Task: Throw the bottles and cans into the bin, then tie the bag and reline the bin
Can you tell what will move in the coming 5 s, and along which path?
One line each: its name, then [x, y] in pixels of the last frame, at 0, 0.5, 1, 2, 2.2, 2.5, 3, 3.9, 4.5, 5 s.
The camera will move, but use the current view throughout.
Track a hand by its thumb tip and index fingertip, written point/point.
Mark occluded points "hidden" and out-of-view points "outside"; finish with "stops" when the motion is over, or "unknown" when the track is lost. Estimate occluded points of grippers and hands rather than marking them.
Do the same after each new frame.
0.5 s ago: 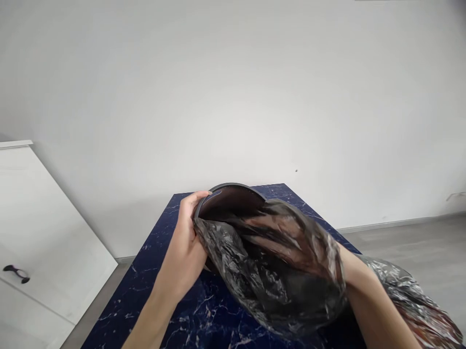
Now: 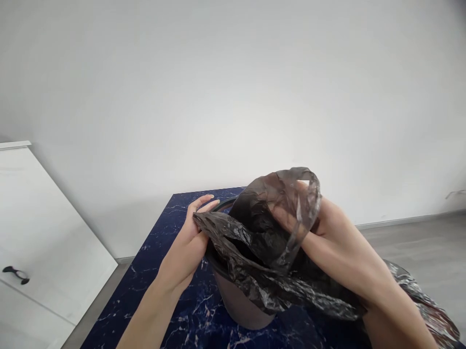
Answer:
mauve plastic waste bin: [246, 281] [243, 284] [243, 284] [243, 284] [243, 284] [243, 284] [243, 284] [247, 256] [249, 272] [253, 278]
empty black bin liner: [266, 242] [264, 243] [243, 222] [252, 229] [254, 233] [257, 238] [259, 239] [255, 214] [254, 239] [255, 261]
left hand: [220, 211]/[214, 196] [231, 240]/[230, 215] [188, 193]/[184, 203] [195, 197]/[202, 195] [208, 221]/[213, 234] [208, 225]/[204, 250] [216, 277]/[212, 294] [212, 218]/[207, 249] [241, 268]/[231, 265] [205, 201]/[231, 198]
right hand: [270, 206]/[260, 192] [261, 212]/[256, 192] [267, 202]/[261, 193] [250, 282]/[243, 255] [261, 292]/[254, 306] unknown

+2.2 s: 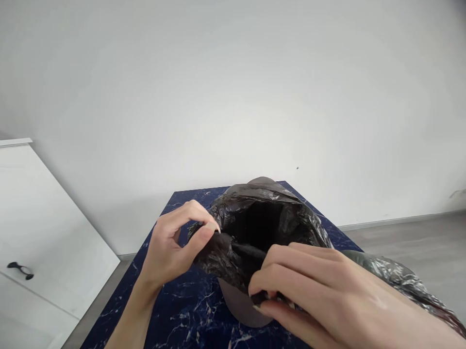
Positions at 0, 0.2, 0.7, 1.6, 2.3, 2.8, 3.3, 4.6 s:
mauve plastic waste bin: [246, 286] [246, 286] [246, 286] [252, 256] [254, 273] [257, 278] [260, 279] [270, 232]
empty black bin liner: [258, 233] [262, 238] [262, 238] [259, 213] [257, 238] [258, 260] [260, 262] [274, 206]
left hand: [211, 220]/[216, 233] [211, 224]/[208, 250] [219, 276]/[215, 294] [215, 217]/[210, 248] [245, 268]/[234, 265] [208, 200]/[234, 197] unknown

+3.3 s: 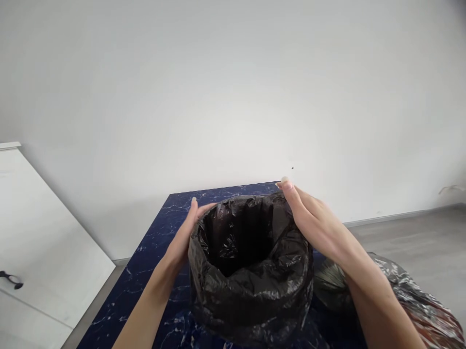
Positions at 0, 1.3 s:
mauve plastic waste bin: [251, 281] [263, 234]
empty black bin liner: [251, 264] [266, 207]
right hand: [279, 186]/[269, 188] [274, 219]/[272, 215]

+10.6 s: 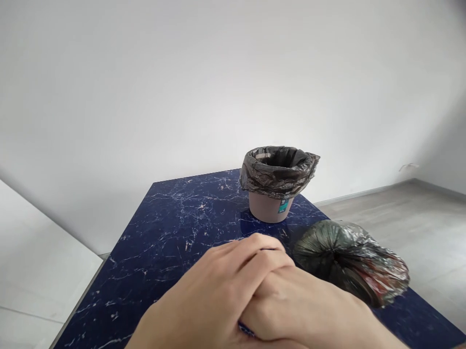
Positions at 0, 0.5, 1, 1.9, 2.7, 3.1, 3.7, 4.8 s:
tied trash bag of bottles and cans: [349, 261] [349, 261] [332, 266] [214, 234] [208, 228] [209, 230] [211, 234] [202, 241]
left hand: outside/[295, 266] [239, 276]/[245, 254] [202, 272]/[207, 260] [206, 285]/[216, 264] [208, 284]/[219, 272] [209, 281]/[217, 263] [206, 276]/[212, 262] [167, 261]/[169, 255]

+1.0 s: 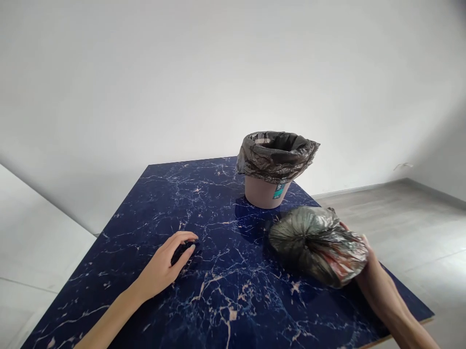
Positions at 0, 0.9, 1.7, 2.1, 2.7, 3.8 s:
tied trash bag of bottles and cans: [318, 246] [205, 212] [200, 207] [200, 209] [203, 214] [193, 218]
left hand: [192, 250]/[198, 239] [195, 262]/[206, 242] [197, 260]/[208, 250] [198, 258]/[207, 242] [196, 254]/[202, 241] [157, 236]/[158, 230]
right hand: [352, 240]/[332, 223] [231, 251]/[227, 235] [241, 238]/[235, 223] [234, 245]/[232, 243] [228, 257]/[225, 257] [244, 237]/[244, 238]

